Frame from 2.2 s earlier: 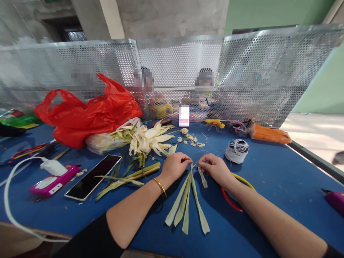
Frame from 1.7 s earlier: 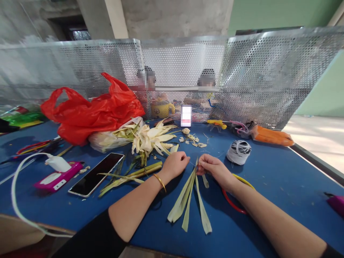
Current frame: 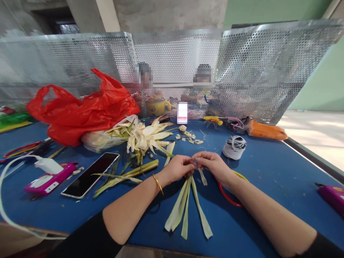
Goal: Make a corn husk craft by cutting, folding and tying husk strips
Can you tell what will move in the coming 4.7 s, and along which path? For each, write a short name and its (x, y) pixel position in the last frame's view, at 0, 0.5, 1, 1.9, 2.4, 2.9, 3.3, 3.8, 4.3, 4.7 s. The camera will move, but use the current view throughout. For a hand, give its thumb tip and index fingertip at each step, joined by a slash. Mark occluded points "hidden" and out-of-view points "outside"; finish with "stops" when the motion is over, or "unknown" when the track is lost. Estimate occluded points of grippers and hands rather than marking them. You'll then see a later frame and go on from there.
bundle of pale green corn husk strips: (187, 195) (186, 194) (184, 190) (185, 191) (179, 189) (184, 189) (185, 187) (183, 190) (185, 187) (183, 180)
left hand: (199, 167)/(196, 169) (198, 161)/(196, 163) (195, 162)/(192, 161) (192, 165)/(193, 163) (187, 161)/(191, 160) (192, 160)/(192, 162) (193, 159)/(192, 162) (193, 159)/(193, 162) (192, 158)/(191, 160) (186, 161)/(186, 164)
right hand: (196, 161)/(193, 160) (195, 165)/(195, 168) (194, 164)/(193, 168) (198, 168)/(189, 162) (196, 164)/(189, 160) (193, 163)/(190, 162) (196, 161)/(196, 163) (194, 162)/(192, 163) (195, 158)/(196, 162) (200, 156)/(201, 160)

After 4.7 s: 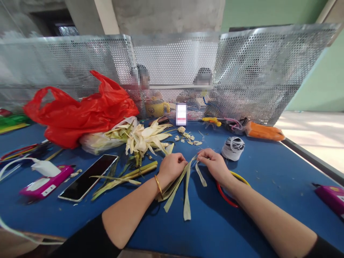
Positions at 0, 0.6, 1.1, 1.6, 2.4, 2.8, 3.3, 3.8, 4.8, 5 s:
bundle of pale green corn husk strips: (182, 182) (181, 186) (182, 190) (184, 186) (175, 183) (171, 179) (170, 178) (166, 172) (167, 165) (167, 165)
scissors with red and yellow handles: (229, 183) (229, 183) (229, 183) (229, 183) (229, 183) (221, 177) (222, 177) (203, 156) (197, 178) (197, 176)
left hand: (185, 163)/(185, 166) (188, 155)/(186, 160) (189, 157)/(187, 162) (193, 155)/(190, 158) (191, 153)/(185, 156) (187, 150)/(183, 153) (186, 149)/(183, 152) (178, 144)/(178, 148) (177, 144)/(177, 151) (179, 146)/(177, 154)
right hand: (198, 158)/(200, 161) (194, 159)/(195, 164) (190, 164)/(193, 168) (194, 159)/(195, 164) (189, 166)/(192, 166) (230, 188)/(225, 181) (235, 188)/(225, 171) (215, 141)/(196, 155) (204, 153)/(182, 168) (202, 153)/(186, 168)

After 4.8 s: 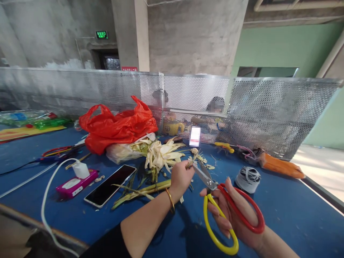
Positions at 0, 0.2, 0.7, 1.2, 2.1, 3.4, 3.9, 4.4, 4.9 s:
bundle of pale green corn husk strips: (183, 185) (184, 185) (186, 199) (191, 197) (233, 173) (199, 190) (211, 192) (210, 194) (209, 197)
scissors with red and yellow handles: (221, 201) (222, 198) (226, 193) (226, 198) (231, 205) stops
left hand: (194, 165)/(193, 173) (196, 167)/(194, 175) (204, 171)/(200, 175) (197, 168)/(202, 173) (219, 193)/(219, 190) (201, 173)/(206, 178) (222, 190)/(223, 199) (211, 182)/(214, 185) (218, 201)/(219, 204)
right hand: (222, 179)/(201, 189) (220, 179)/(205, 191) (217, 190)/(223, 194) (227, 197)/(230, 199) (228, 176)/(227, 185) (213, 201)/(204, 202) (219, 181)/(222, 189) (218, 180)/(220, 192) (214, 190)/(208, 189)

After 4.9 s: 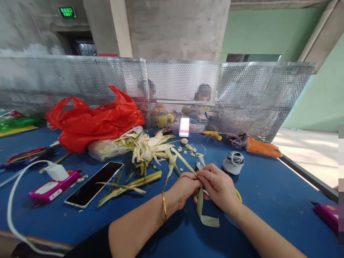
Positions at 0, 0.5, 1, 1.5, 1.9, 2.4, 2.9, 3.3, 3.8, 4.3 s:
bundle of pale green corn husk strips: (197, 183) (198, 185) (197, 186) (192, 180) (192, 180) (194, 183) (193, 178) (190, 177) (192, 178) (194, 180)
left hand: (206, 185)/(206, 188) (201, 179)/(208, 175) (206, 179)/(209, 177) (199, 167)/(201, 167) (198, 167)/(200, 166) (193, 161)/(204, 165) (196, 167)/(197, 162) (198, 167)/(199, 165) (200, 169)/(202, 169) (202, 172)/(204, 170)
right hand: (202, 175)/(196, 176) (201, 177)/(198, 172) (207, 172)/(203, 172) (199, 179)/(200, 175) (199, 176)/(198, 167) (197, 189)/(189, 189) (198, 176)/(200, 173) (208, 168)/(210, 175) (210, 172)/(209, 178) (215, 164)/(210, 163)

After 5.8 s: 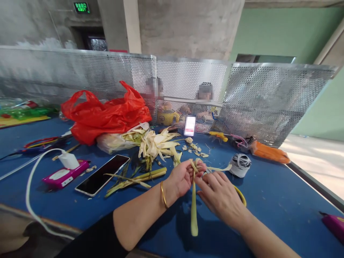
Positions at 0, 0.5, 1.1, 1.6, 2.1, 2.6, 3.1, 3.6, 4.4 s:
bundle of pale green corn husk strips: (195, 176) (207, 172) (204, 178) (214, 174) (210, 175) (210, 174) (202, 167) stops
left hand: (195, 161)/(201, 162) (203, 163)/(211, 171) (196, 161)/(203, 165) (211, 169)/(213, 181) (212, 175)/(211, 187) (215, 179)/(211, 185) (204, 166)/(201, 172) (208, 167)/(203, 176) (204, 160)/(204, 168)
right hand: (199, 189)/(194, 185) (212, 166)/(211, 172) (208, 178)/(203, 173) (214, 170)/(209, 174) (213, 171)/(218, 183) (211, 171)/(218, 181) (206, 174)/(201, 175) (209, 152)/(206, 155) (205, 160)/(210, 168)

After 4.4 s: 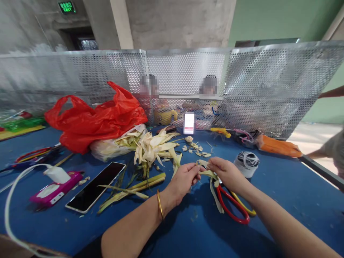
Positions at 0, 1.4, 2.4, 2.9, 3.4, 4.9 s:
bundle of pale green corn husk strips: (206, 172) (202, 176) (211, 182) (218, 193) (218, 191) (197, 171)
left hand: (205, 166)/(206, 173) (198, 163)/(205, 176) (216, 179)/(207, 187) (222, 194)/(212, 203) (223, 190)/(219, 201) (202, 168)/(204, 165)
right hand: (207, 164)/(212, 172) (206, 167)/(205, 174) (204, 168)/(203, 171) (206, 161)/(209, 167) (215, 152)/(215, 158) (207, 176)/(201, 176)

